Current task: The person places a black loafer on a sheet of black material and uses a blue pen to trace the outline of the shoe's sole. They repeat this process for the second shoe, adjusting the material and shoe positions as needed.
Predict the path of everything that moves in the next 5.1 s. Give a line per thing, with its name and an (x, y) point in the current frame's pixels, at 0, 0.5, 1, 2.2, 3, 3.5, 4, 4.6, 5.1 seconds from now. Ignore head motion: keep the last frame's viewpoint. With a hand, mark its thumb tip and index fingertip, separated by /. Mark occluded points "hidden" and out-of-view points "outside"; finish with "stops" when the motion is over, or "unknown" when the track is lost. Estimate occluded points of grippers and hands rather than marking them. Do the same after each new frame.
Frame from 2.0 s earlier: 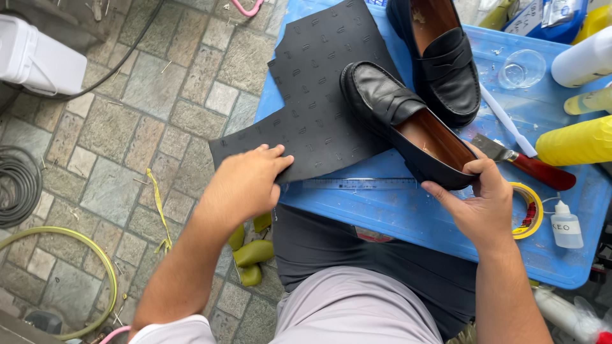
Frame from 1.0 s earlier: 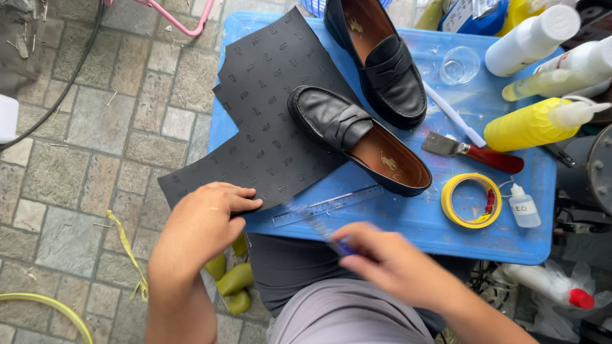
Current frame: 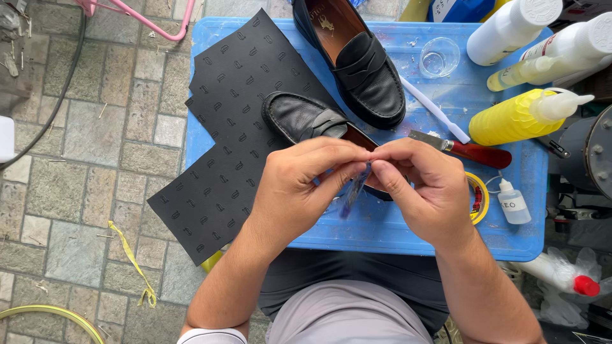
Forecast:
blue and black pen: (356, 189) (340, 202) (354, 201) hidden (393, 133) (391, 147) (465, 162) (553, 185) (515, 194)
blue pen cap: hidden hidden hidden hidden hidden hidden (397, 180) (476, 172) (445, 198)
clear plastic pen wrapper: (356, 189) (339, 202) (352, 206) hidden (380, 147) (378, 158) (390, 185) (432, 97) (432, 97)
left hand: (359, 170)/(366, 154) (362, 168)/(364, 157) (351, 165)/(349, 159) (371, 155)/(352, 150) (359, 191)/(341, 192) (370, 171)/(368, 151) (378, 189)/(373, 178) (442, 185)/(483, 141) (437, 203)/(442, 201)
right hand: (377, 167)/(372, 155) (380, 162)/(370, 160) (378, 170)/(367, 162) (377, 154)/(369, 143) (448, 95)/(430, 99) (391, 156)/(386, 149) (501, 158)/(490, 152) (566, 195)/(553, 179) (509, 204)/(501, 190)

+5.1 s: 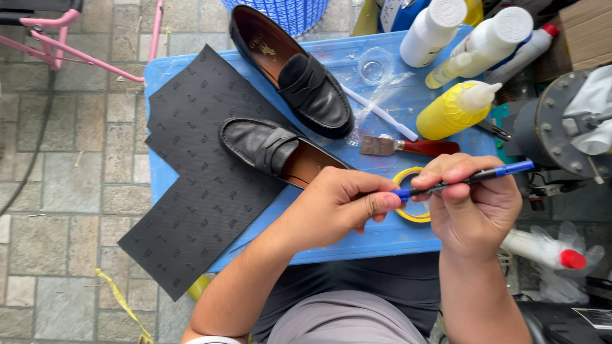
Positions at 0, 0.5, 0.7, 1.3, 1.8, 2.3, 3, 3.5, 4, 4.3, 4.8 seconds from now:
black leather loafer: (287, 157) (287, 157) (287, 157) (287, 157) (287, 157) (287, 157) (287, 157) (287, 157) (293, 155) (306, 148) (389, 112)
black rubber sheet: (199, 167) (199, 167) (199, 167) (199, 167) (199, 167) (199, 167) (199, 167) (199, 167) (223, 151) (227, 148) (31, 130)
blue and black pen: (461, 181) (441, 177) (436, 174) (429, 175) (483, 168) (465, 169) (413, 199) (383, 188) (342, 177) (382, 176) (505, 177)
blue pen cap: (402, 194) (385, 193) (379, 188) (372, 185) (345, 195) (324, 190) (348, 207) (337, 207) hidden hidden hidden
left hand: (394, 201)/(401, 198) (381, 201)/(388, 200) (376, 197)/(378, 187) (372, 200)/(368, 180) (345, 204)/(343, 188) (333, 199)/(334, 183) (353, 218)/(352, 198) (337, 220)/(327, 195) (232, 152)/(151, 134) (209, 138)/(180, 134) (19, 203)/(4, 196)
right hand: (457, 191)/(450, 179) (438, 184)/(434, 174) (432, 183)/(430, 173) (424, 182)/(425, 175) (491, 170)/(486, 166) (479, 174)/(463, 172) (409, 209)/(414, 189) (386, 190)/(384, 184) (340, 197)/(357, 188) (362, 185)/(383, 189) (436, 177)/(482, 201)

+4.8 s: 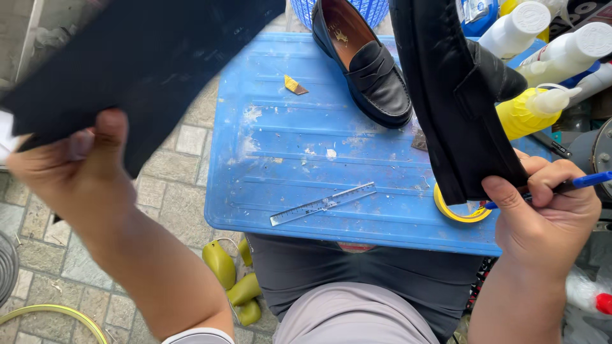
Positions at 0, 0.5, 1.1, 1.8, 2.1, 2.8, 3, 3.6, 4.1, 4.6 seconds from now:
black leather loafer: (459, 100) (413, 126) (345, 161) (338, 158) (343, 148) (324, 175) (327, 180) (332, 178) stops
black rubber sheet: (143, 62) (219, 137) (253, 129) stops
blue and black pen: (564, 187) (528, 197) (431, 187) (432, 153) (438, 127) (415, 174) (400, 197) (397, 205) (403, 202) (400, 201)
clear plastic ruler: (323, 204) (323, 204) (323, 204) (330, 208) (371, 225) (371, 218) stops
left hand: (118, 123)/(106, 117) (132, 92)/(139, 111) (198, 92)/(199, 84) (314, 245)/(307, 226) (321, 244)/(328, 231) (296, 212)/(253, 157) (296, 219)/(270, 165) (288, 211)/(276, 160) (287, 209)/(280, 159) (278, 209)/(281, 159)
right hand: (487, 180)/(534, 210) (461, 190)/(505, 211) (400, 186)/(433, 189) (399, 170)/(439, 167) (405, 150)/(442, 150) (391, 177)/(412, 177) (403, 191)/(387, 191) (400, 198)/(378, 192) (395, 192)/(398, 196) (390, 196)/(403, 200)

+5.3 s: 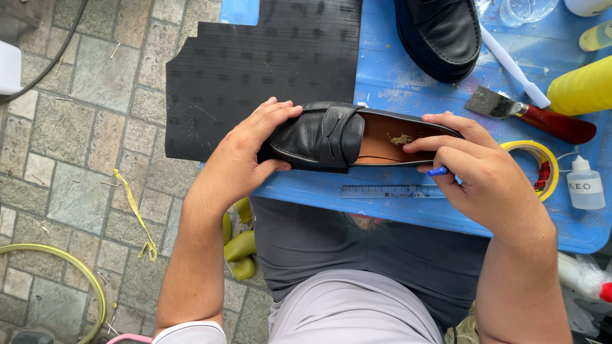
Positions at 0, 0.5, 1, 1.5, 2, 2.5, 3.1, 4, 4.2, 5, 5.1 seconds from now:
black leather loafer: (365, 138) (365, 137) (363, 136) (363, 136) (363, 136) (363, 136) (363, 136) (363, 136) (369, 137) (396, 163) (398, 163)
blue and black pen: (438, 172) (444, 170) (471, 173) (397, 199) (392, 200) (410, 194) (532, 168) (496, 149) (460, 124) (282, 144) (281, 148)
blue pen cap: hidden hidden (400, 195) (349, 211) (343, 212) (360, 202) (345, 81) (366, 73) stops
left hand: (288, 169)/(299, 108) (286, 172)/(297, 106) (388, 224)/(379, 182) (367, 219)/(347, 219) (365, 218)/(344, 224) (389, 213)/(340, 213) (343, 83)/(345, 91) (331, 174)/(342, 132) (385, 190)/(359, 134) (406, 179)/(384, 146) (407, 179)/(385, 146)
right hand: (424, 169)/(441, 172) (418, 178)/(446, 175) (509, 174)/(463, 173) (404, 194)/(385, 200) (401, 195)/(382, 199) (426, 182)/(407, 192) (603, 167)/(536, 167) (534, 146)/(499, 149) (451, 125)/(450, 116) (285, 164)/(279, 156) (284, 166)/(276, 157)

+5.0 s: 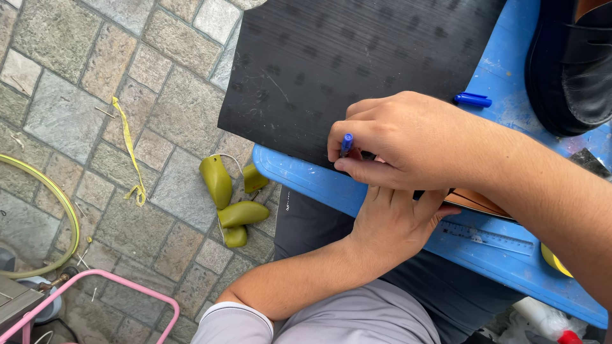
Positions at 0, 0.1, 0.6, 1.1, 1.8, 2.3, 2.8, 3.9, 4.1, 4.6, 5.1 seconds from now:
black leather loafer: (459, 199) (460, 199) (457, 198) (455, 187) (455, 186) (454, 185) (453, 182) (447, 176) stops
blue and black pen: (346, 146) (344, 149) (339, 148) (337, 141) (333, 140) (326, 130) (329, 117) (338, 121) (335, 121) (337, 108) (350, 118)
left hand: (456, 213)/(445, 173) (457, 214)/(445, 173) (454, 212)/(442, 171) (454, 210)/(442, 167) (453, 211)/(441, 167) (453, 213)/(442, 167) (452, 211)/(445, 169) (399, 188)/(397, 152) stops
right hand: (344, 170)/(337, 156) (342, 171)/(333, 157) (340, 171)/(337, 158) (339, 168)/(339, 157) (333, 164)/(337, 157) (325, 153)/(324, 144) (324, 140)/(324, 132) (332, 149)/(331, 140) (331, 148)/(331, 139) (331, 136)/(330, 129) (339, 141)/(338, 132)

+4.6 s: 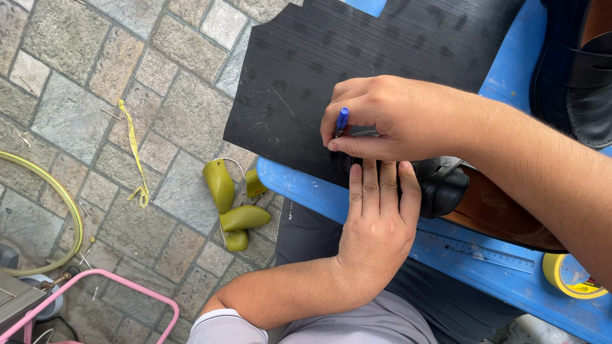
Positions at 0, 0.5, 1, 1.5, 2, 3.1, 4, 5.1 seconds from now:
black leather loafer: (449, 191) (449, 192) (451, 193) (450, 193) (450, 194) (444, 200) (434, 195) (386, 219)
blue and black pen: (341, 122) (354, 133) (371, 126) (389, 134) (390, 139) (422, 148) (456, 162) (581, 288)
left hand: (403, 197)/(401, 162) (399, 199)/(400, 163) (398, 200)/(399, 163) (399, 198)/(398, 165) (399, 200)/(400, 166) (388, 199)/(390, 162) (375, 202)/(381, 161) (328, 230)/(331, 190)
right hand: (335, 149)/(334, 142) (343, 155)/(341, 146) (353, 148)/(351, 138) (367, 151)/(361, 138) (368, 153)/(362, 143) (405, 157)/(401, 145) (442, 166)/(443, 153) (532, 288)/(551, 287)

